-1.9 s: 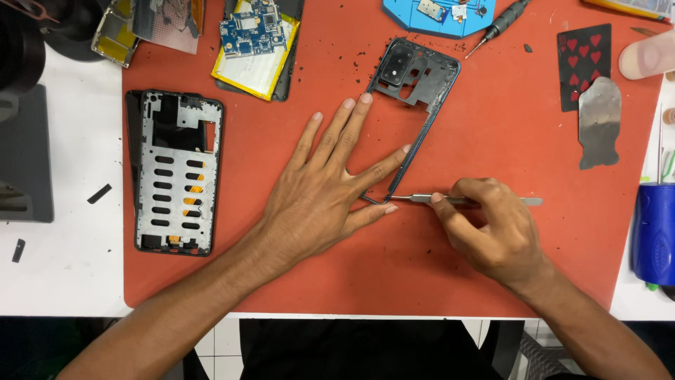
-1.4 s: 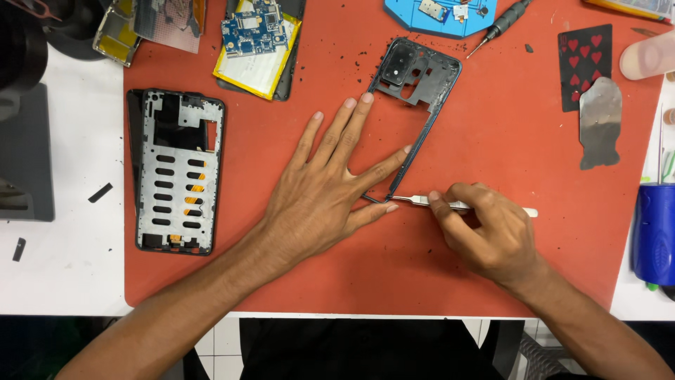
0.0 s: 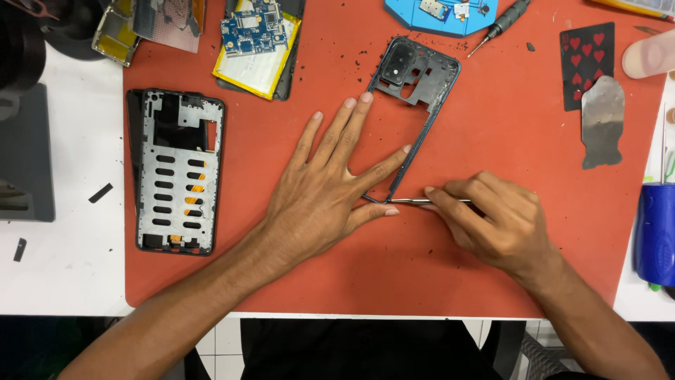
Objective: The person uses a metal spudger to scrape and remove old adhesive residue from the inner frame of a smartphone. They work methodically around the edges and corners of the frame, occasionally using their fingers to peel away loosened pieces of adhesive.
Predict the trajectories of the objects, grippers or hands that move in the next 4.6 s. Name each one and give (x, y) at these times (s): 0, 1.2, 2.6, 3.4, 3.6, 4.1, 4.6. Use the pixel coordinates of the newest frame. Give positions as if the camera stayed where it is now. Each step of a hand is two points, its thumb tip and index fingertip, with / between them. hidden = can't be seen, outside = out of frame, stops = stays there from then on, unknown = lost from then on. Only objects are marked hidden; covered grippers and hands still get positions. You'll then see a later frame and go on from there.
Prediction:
black smartphone inner frame: (400, 119) (402, 121) (416, 183) (419, 187) stops
metal tweezers-style scraping tool: (460, 201) (464, 197) (496, 196) (470, 221) (468, 223) (465, 228) (464, 228)
left hand: (398, 215)/(410, 146) (398, 217)/(411, 148) (352, 221)/(407, 194) (408, 217)/(413, 208) (406, 215)/(410, 207) (404, 231)/(390, 228) (400, 231)/(391, 226)
right hand: (435, 194)/(432, 189) (437, 200)/(446, 204) (472, 189)/(469, 176) (421, 216)/(424, 214) (423, 217)/(421, 214) (418, 222)/(431, 234) (411, 224)/(427, 237)

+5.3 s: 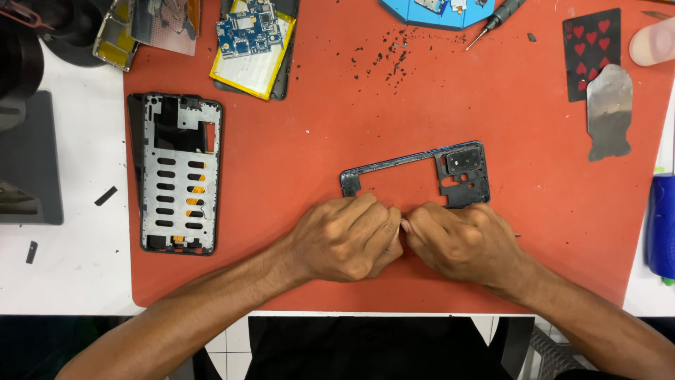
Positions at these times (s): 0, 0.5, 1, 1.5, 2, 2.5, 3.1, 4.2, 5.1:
small black adhesive scrap: hidden hidden hidden hidden hidden hidden hidden (421, 207) (419, 221)
left hand: (391, 226)/(390, 218) (395, 224)/(405, 210) (403, 212)/(412, 202) (394, 230)/(389, 229) (388, 240)/(371, 247) (387, 236)/(372, 248) (393, 228)/(388, 225) (415, 211)/(443, 186) (419, 222)/(441, 209)
right hand: (414, 214)/(430, 236) (424, 219)/(413, 211) (423, 214)/(416, 208) (418, 224)/(429, 234) (413, 228)/(429, 245) (411, 225)/(430, 247) (414, 217)/(394, 209) (427, 210)/(439, 219) (427, 221)/(451, 236)

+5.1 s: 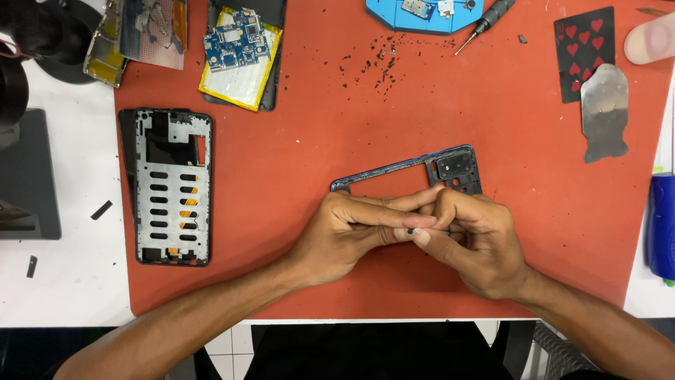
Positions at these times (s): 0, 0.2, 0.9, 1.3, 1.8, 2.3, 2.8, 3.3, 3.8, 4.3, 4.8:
metal tweezers-style scraping tool: (462, 234) (463, 235) (462, 234) (463, 235) (463, 235) (464, 236) (462, 224) (459, 229) (451, 233) (451, 232) (489, 177)
small black adhesive scrap: (410, 230) (410, 230) (410, 229) (412, 232) (411, 231) (412, 231) (414, 213) hidden hidden hidden (366, 113)
left hand: (410, 233)/(431, 219) (409, 231)/(431, 218) (409, 229)/(431, 216) (411, 232)/(432, 223) (410, 231)/(432, 220) (412, 232)/(433, 220) (405, 213)/(436, 199) (386, 229)/(386, 222) (378, 234)/(383, 218) (368, 155)/(357, 161) (360, 93)/(329, 112)
right hand: (419, 229)/(443, 244) (419, 229)/(448, 244) (418, 229)/(449, 241) (419, 232)/(446, 245) (420, 231)/(448, 244) (419, 230)/(446, 244) (426, 216)/(429, 222) (406, 220)/(412, 237) (403, 226)/(419, 245) (411, 235)/(404, 224) (468, 164)/(455, 136)

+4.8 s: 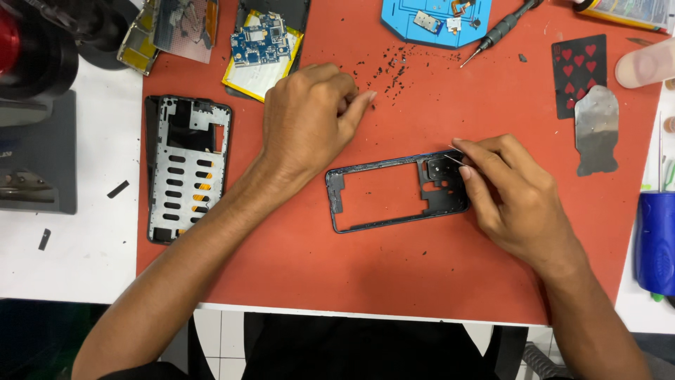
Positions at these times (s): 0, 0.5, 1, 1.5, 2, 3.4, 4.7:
black smartphone inner frame: (399, 192) (401, 191) (410, 204) (417, 201) (401, 231) (405, 235) (405, 236)
metal tweezers-style scraping tool: (487, 179) (477, 182) (468, 179) (480, 201) (449, 187) (476, 192) (474, 189)
left hand: (371, 96)/(340, 112) (379, 212)/(376, 156) (355, 229)/(409, 163) (388, 176)/(404, 138) (392, 191)/(408, 164) (403, 182)/(381, 180) (389, 178)/(382, 173)
right hand: (468, 166)/(458, 139) (455, 170)/(445, 157) (424, 199)/(433, 162) (434, 220)/(451, 173) (431, 188)/(435, 176) (444, 178)/(428, 181) (448, 174)/(428, 183)

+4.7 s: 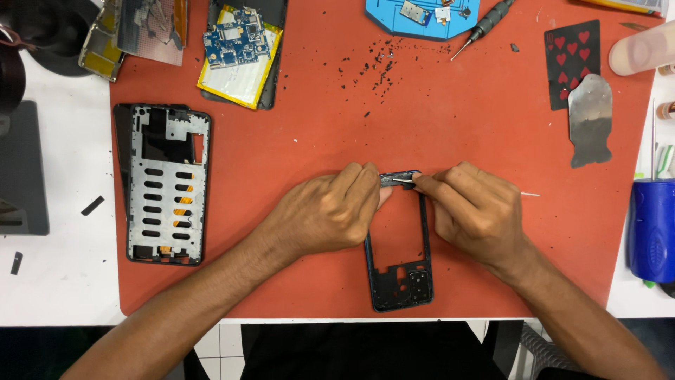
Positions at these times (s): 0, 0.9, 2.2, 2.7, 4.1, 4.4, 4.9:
black smartphone inner frame: (398, 241) (398, 241) (397, 241) (425, 224) (437, 197) (437, 198) (430, 203)
metal tweezers-style scraping tool: (466, 188) (469, 186) (464, 182) (465, 186) (446, 193) (449, 197) (438, 200)
left hand: (378, 182)/(371, 176) (377, 182)/(374, 177) (378, 180)/(367, 184) (392, 183)/(358, 205) (392, 183)/(358, 208) (386, 175)/(376, 169) (386, 229)/(375, 158)
right hand: (439, 174)/(419, 183) (431, 169)/(421, 183) (432, 174)/(420, 177) (439, 175)/(425, 179) (422, 188)/(433, 171) (431, 183)/(445, 203) (416, 198)/(445, 210)

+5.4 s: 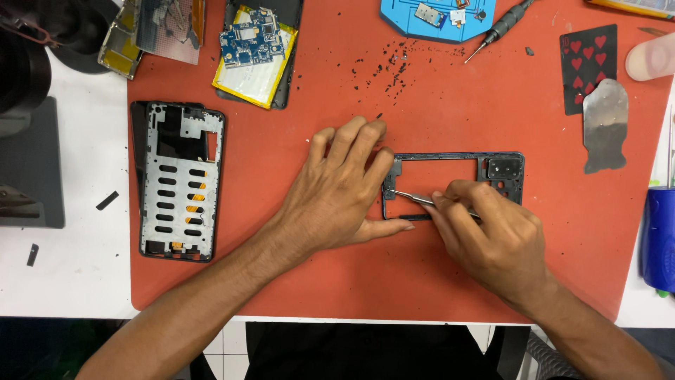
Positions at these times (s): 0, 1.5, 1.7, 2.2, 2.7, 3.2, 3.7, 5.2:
metal tweezers-style scraping tool: (454, 208) (465, 199) (462, 199) (463, 194) (466, 195) (462, 197) (468, 196) (466, 207)
right hand: (433, 196)/(448, 208) (416, 207)/(439, 177) (436, 189)/(456, 202) (451, 179)/(460, 199) (444, 180)/(461, 191) (441, 186)/(454, 198) (439, 183)/(450, 195) (437, 196)/(443, 198)

